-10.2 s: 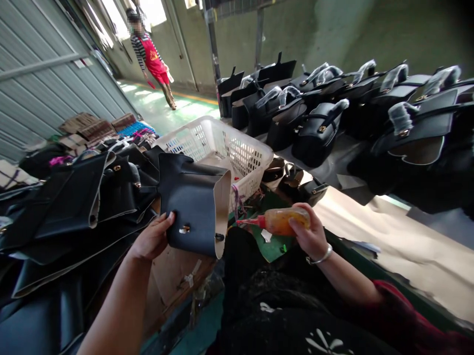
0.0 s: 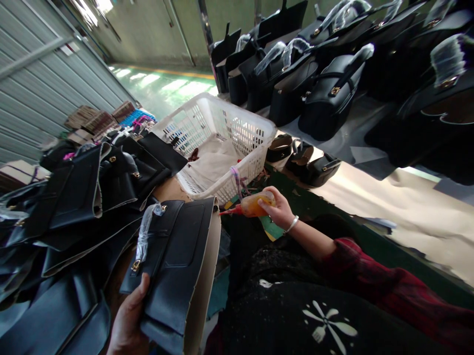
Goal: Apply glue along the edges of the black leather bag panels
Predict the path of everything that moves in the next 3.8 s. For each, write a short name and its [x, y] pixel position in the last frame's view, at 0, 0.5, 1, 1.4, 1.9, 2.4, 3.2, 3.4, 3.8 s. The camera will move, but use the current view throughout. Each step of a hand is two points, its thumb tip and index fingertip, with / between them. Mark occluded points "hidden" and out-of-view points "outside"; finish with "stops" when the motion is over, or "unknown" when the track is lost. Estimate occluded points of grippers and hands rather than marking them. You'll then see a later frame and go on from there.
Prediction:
black leather bag body: [176, 270] [176, 270] [179, 268] [182, 266] [183, 262] [187, 260] [188, 256] [191, 253] [192, 251]
glue bottle with red nozzle: [253, 205] [252, 210] [257, 228] [256, 213] [261, 238] [269, 228] [271, 235] [272, 234] [273, 260]
left hand: [157, 276]/[163, 268] [156, 277]/[164, 268] [157, 277]/[161, 268] [160, 276]/[162, 267] [161, 273]/[166, 263] [166, 270]/[171, 259] [169, 266]/[170, 254] [173, 263]/[174, 252] [174, 262]/[177, 251]
right hand: [256, 202]/[263, 196] [256, 203]/[260, 201] [260, 219]/[263, 215] [260, 207]/[265, 204] [264, 229]/[266, 225] [270, 222]/[275, 216] [274, 230]/[278, 223] [277, 227]/[278, 222] [278, 248]/[276, 241]

